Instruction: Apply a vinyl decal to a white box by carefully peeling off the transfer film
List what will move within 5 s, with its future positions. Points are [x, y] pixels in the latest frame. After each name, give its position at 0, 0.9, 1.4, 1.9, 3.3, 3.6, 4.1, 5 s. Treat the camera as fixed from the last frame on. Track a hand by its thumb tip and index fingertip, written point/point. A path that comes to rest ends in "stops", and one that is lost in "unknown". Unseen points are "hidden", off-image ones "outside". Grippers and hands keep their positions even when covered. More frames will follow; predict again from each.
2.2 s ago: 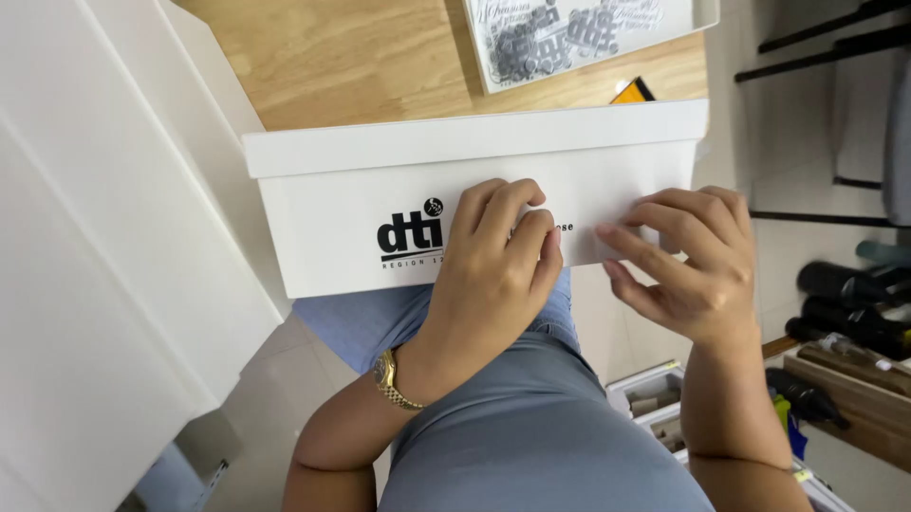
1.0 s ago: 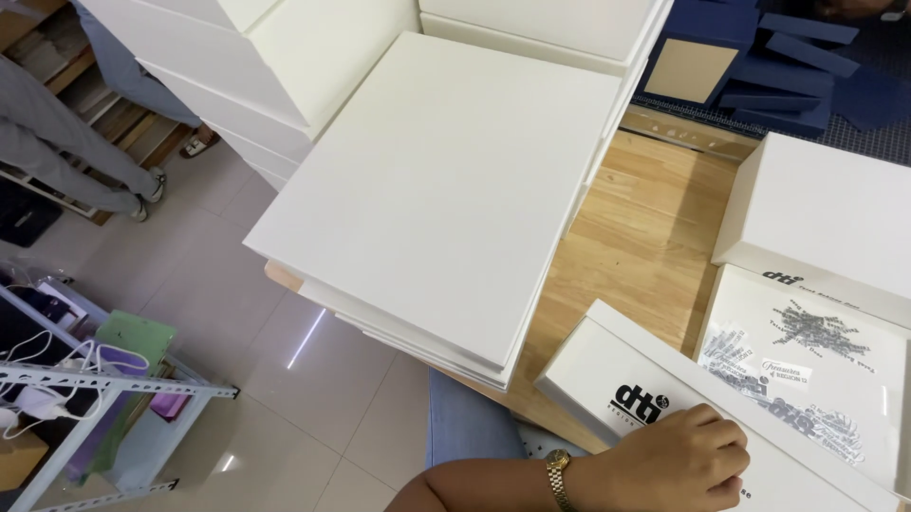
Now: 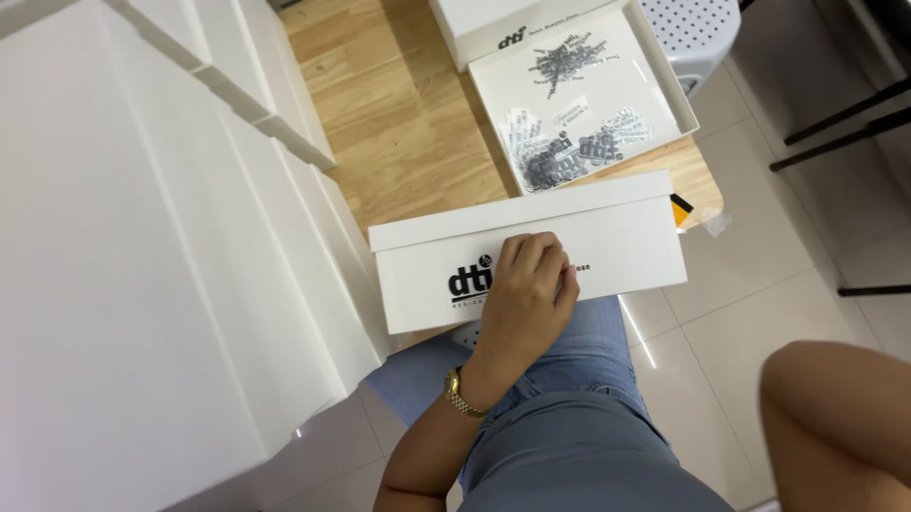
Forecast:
right hand: [838, 351]/[818, 341] [615, 280]/[598, 280] stops

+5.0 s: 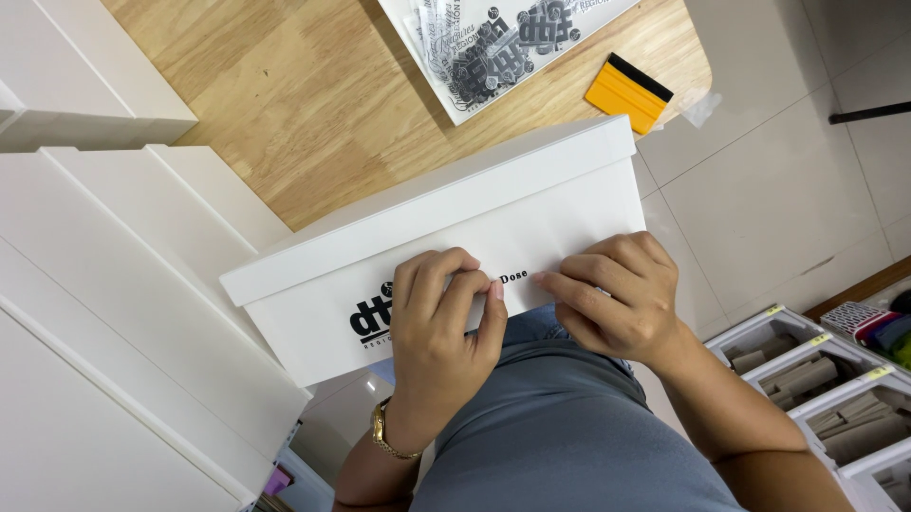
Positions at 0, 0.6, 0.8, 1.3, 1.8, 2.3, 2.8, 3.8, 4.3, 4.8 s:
left hand: [494, 277]/[489, 293] [494, 282]/[487, 291] [489, 283]/[488, 289] [484, 279]/[479, 283] [478, 275]/[480, 279] [480, 280]/[479, 283] [482, 284]/[479, 287] stops

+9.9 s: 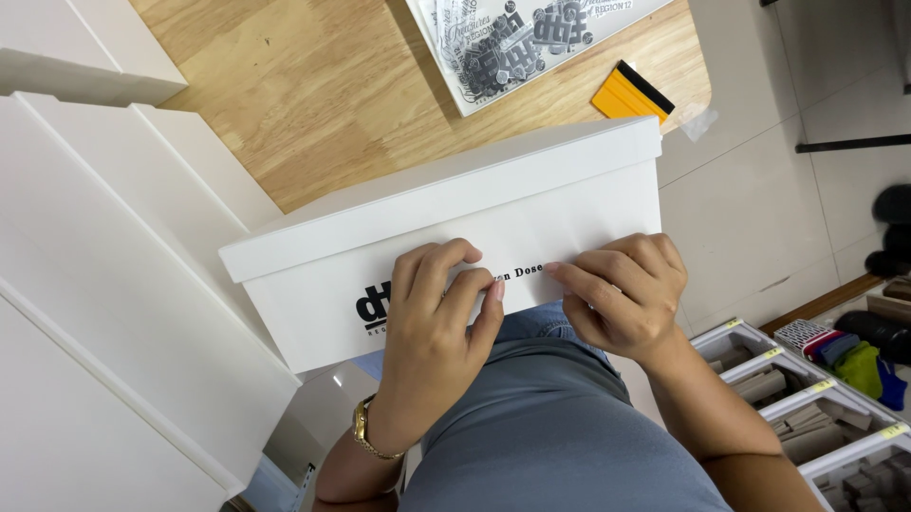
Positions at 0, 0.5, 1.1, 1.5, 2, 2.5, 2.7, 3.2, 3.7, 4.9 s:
left hand: [499, 278]/[489, 290] [495, 279]/[488, 291] [494, 280]/[487, 292] [491, 279]/[484, 291] [489, 280]/[484, 295] [487, 282]/[483, 297] [486, 283]/[483, 297] [516, 294]/[486, 299] [495, 278]/[485, 293] [485, 281]/[484, 296]

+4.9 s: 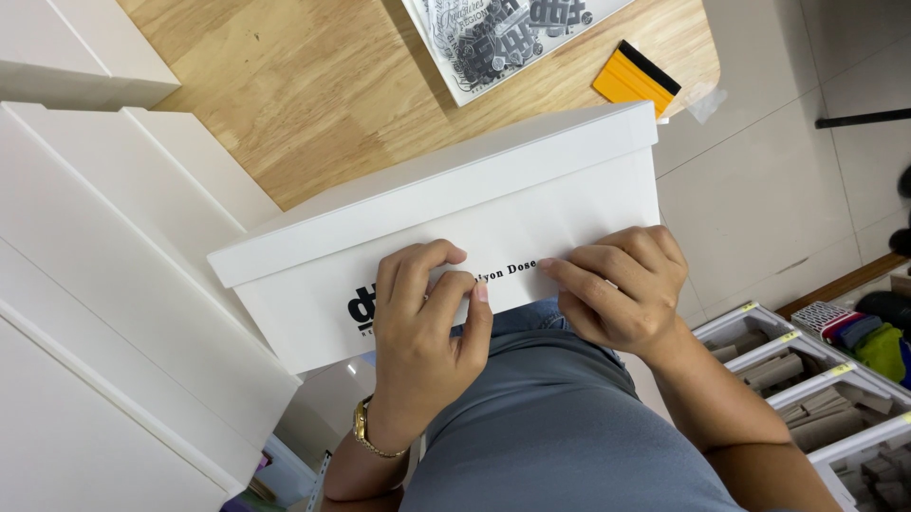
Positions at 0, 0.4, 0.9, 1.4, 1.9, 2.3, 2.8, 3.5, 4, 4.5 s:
clear transfer film strip: [477, 280] [477, 281] [478, 279] [474, 274] [465, 272] [466, 271] [464, 270] [459, 272] stops
left hand: [475, 279]/[475, 295] [474, 282]/[474, 298] [473, 278]/[472, 290] [460, 271]/[465, 275] [452, 267]/[458, 269] [455, 266]/[458, 268] [452, 266]/[456, 265] [445, 271]/[454, 275] [443, 276]/[453, 286] [445, 279]/[448, 293]

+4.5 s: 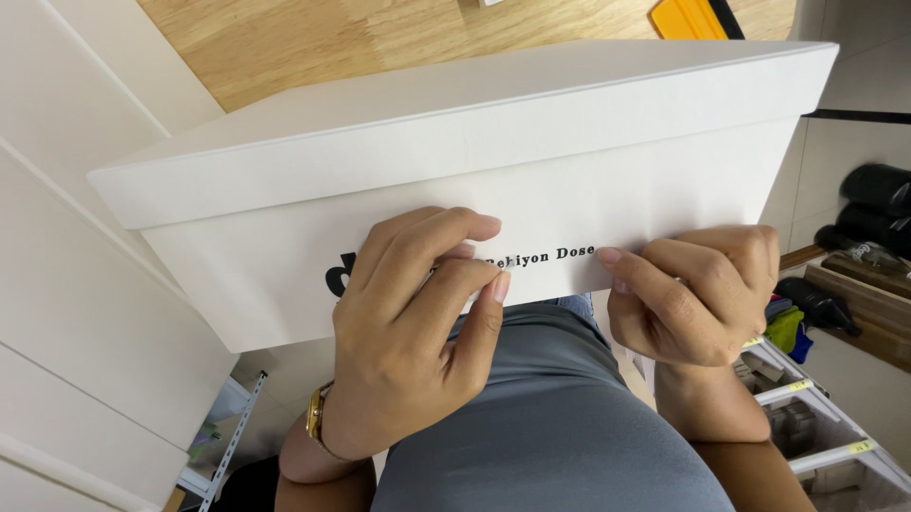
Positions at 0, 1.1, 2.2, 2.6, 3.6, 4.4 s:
white lidded box with dti logo: [465, 183] [467, 185] [459, 201] [462, 198] [471, 189] [473, 188]
right hand: [653, 254]/[606, 256] [638, 261]/[608, 258] [540, 268]/[527, 267] [597, 261]/[564, 271] [625, 248]/[576, 252] [626, 247]/[577, 250]

